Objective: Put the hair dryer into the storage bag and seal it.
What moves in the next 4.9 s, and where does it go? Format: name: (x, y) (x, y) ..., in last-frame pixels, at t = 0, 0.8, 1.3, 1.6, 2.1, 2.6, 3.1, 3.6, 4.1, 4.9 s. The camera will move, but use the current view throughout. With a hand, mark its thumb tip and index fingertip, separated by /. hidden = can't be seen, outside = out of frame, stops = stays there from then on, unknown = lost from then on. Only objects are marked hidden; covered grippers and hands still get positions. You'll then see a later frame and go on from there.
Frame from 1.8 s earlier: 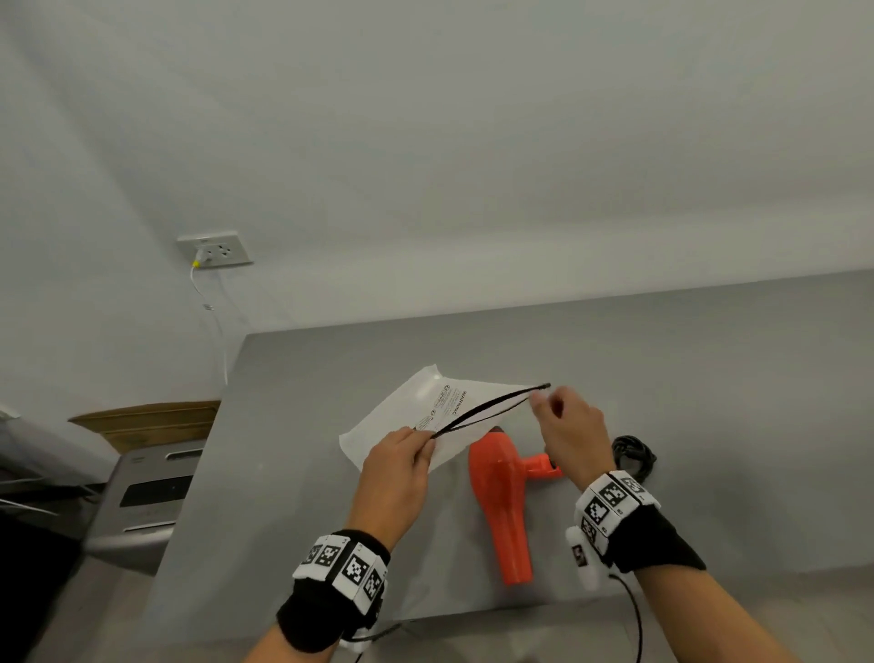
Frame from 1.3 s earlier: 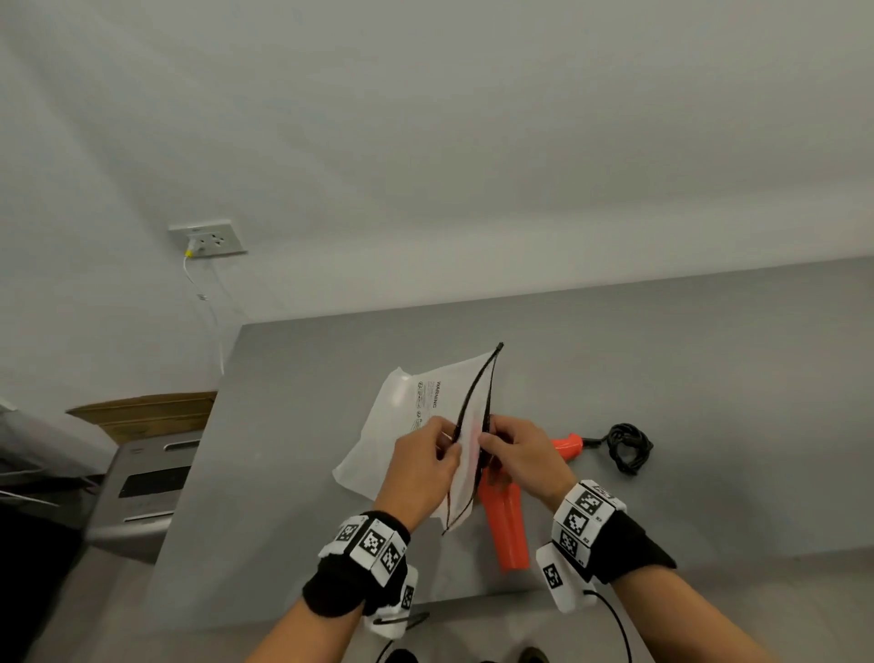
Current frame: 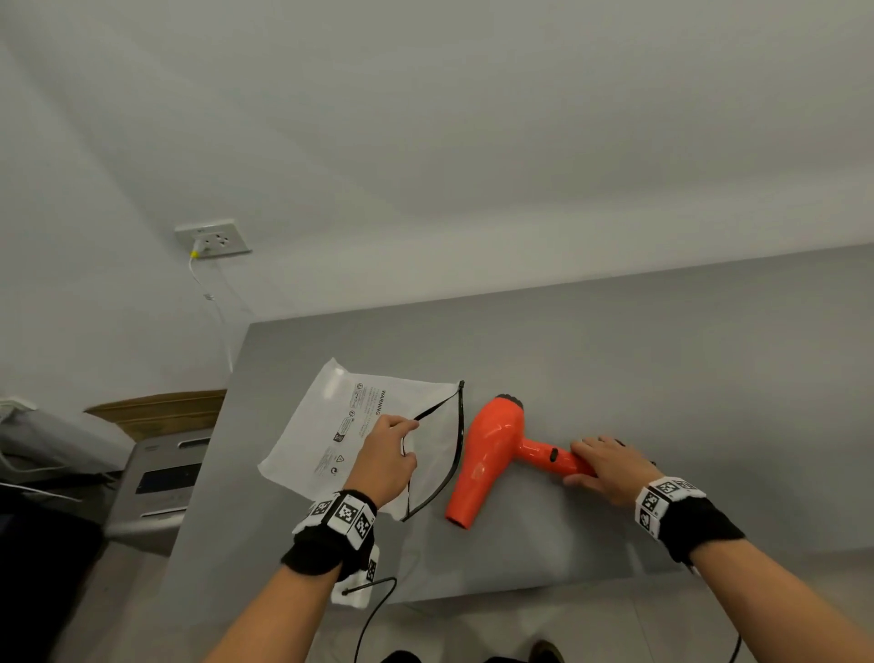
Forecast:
orange hair dryer: (497, 444) (478, 410) (460, 429) (470, 456) (455, 448) (471, 470) (474, 490) (430, 444) (436, 419) (426, 406)
translucent zip storage bag: (362, 432) (365, 430) (377, 428) (353, 457) (367, 441) (352, 455) (361, 441) (383, 432) (419, 414) (416, 405)
left hand: (407, 454)/(416, 422) (432, 433)/(441, 403) (466, 449)/(483, 409) (462, 413)/(450, 398) (477, 428)/(474, 426) (473, 420)/(454, 404) (463, 407)/(463, 402) (504, 427)/(494, 430) (481, 473)/(460, 445) (455, 490)/(457, 464)
right hand: (559, 477)/(578, 461) (529, 463)/(549, 460) (503, 473)/(521, 469) (493, 490)/(511, 484) (488, 486)/(505, 479) (523, 476)/(538, 441) (504, 535)/(505, 497) (492, 528)/(496, 513) (496, 502)/(488, 489) (478, 457)/(466, 460)

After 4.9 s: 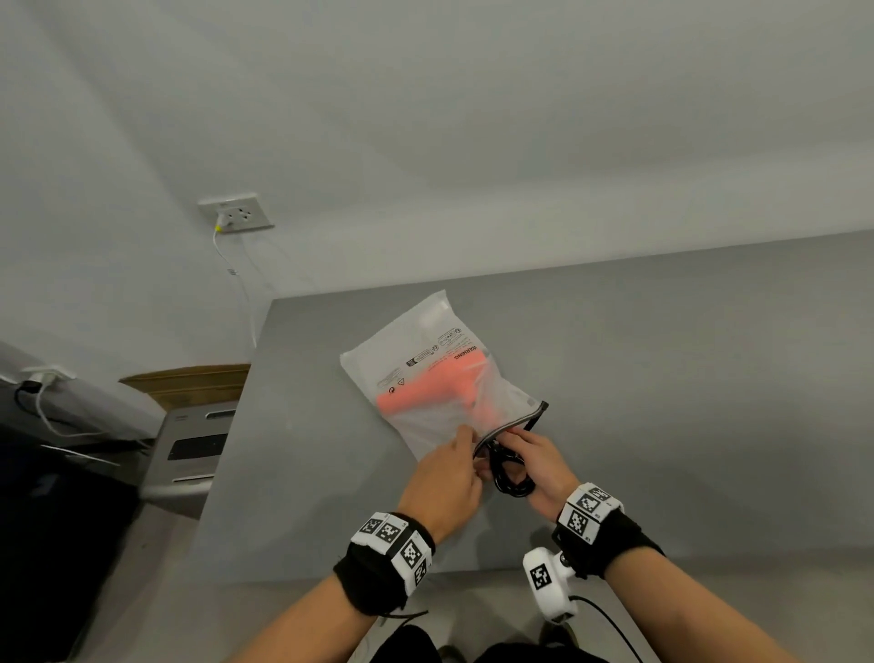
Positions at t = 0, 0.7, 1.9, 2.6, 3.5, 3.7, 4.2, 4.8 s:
orange hair dryer: (447, 384) (442, 381) (449, 397) (456, 404) (488, 414) (466, 404) (474, 429) (477, 426)
translucent zip storage bag: (437, 383) (451, 397) (477, 430) (499, 437) (518, 419) (501, 397) (476, 388) (479, 388)
left hand: (475, 468)/(476, 443) (494, 490)/(475, 500) (530, 556)/(499, 514) (537, 417)/(539, 417) (526, 330)/(528, 342) (456, 304)/(465, 315) (360, 329)/(371, 322) (372, 332)/(380, 329)
right hand: (498, 437)/(486, 439) (498, 441)/(491, 445) (578, 461)/(585, 455) (592, 408)/(576, 414) (593, 461)/(601, 462) (604, 393)/(611, 390) (560, 305)/(565, 304) (582, 315)/(586, 316)

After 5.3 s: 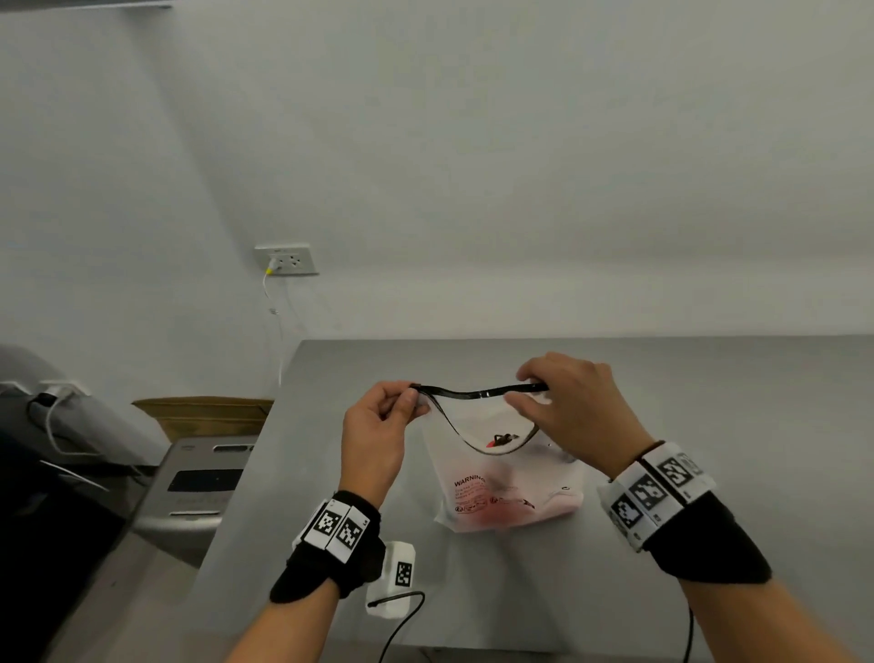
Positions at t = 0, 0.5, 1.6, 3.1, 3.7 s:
orange hair dryer: (494, 503) (489, 511) (496, 503) (484, 486) (503, 525)
translucent zip storage bag: (501, 465) (481, 477) (493, 470) (482, 458) (535, 473)
left hand: (407, 395)/(416, 390) (409, 396)/(417, 396) (414, 382)/(420, 384) (422, 383)/(429, 381) (523, 517)/(512, 449)
right hand: (505, 392)/(518, 384) (415, 394)/(420, 392) (476, 390)/(480, 398) (515, 457)/(519, 463) (559, 465)/(549, 478)

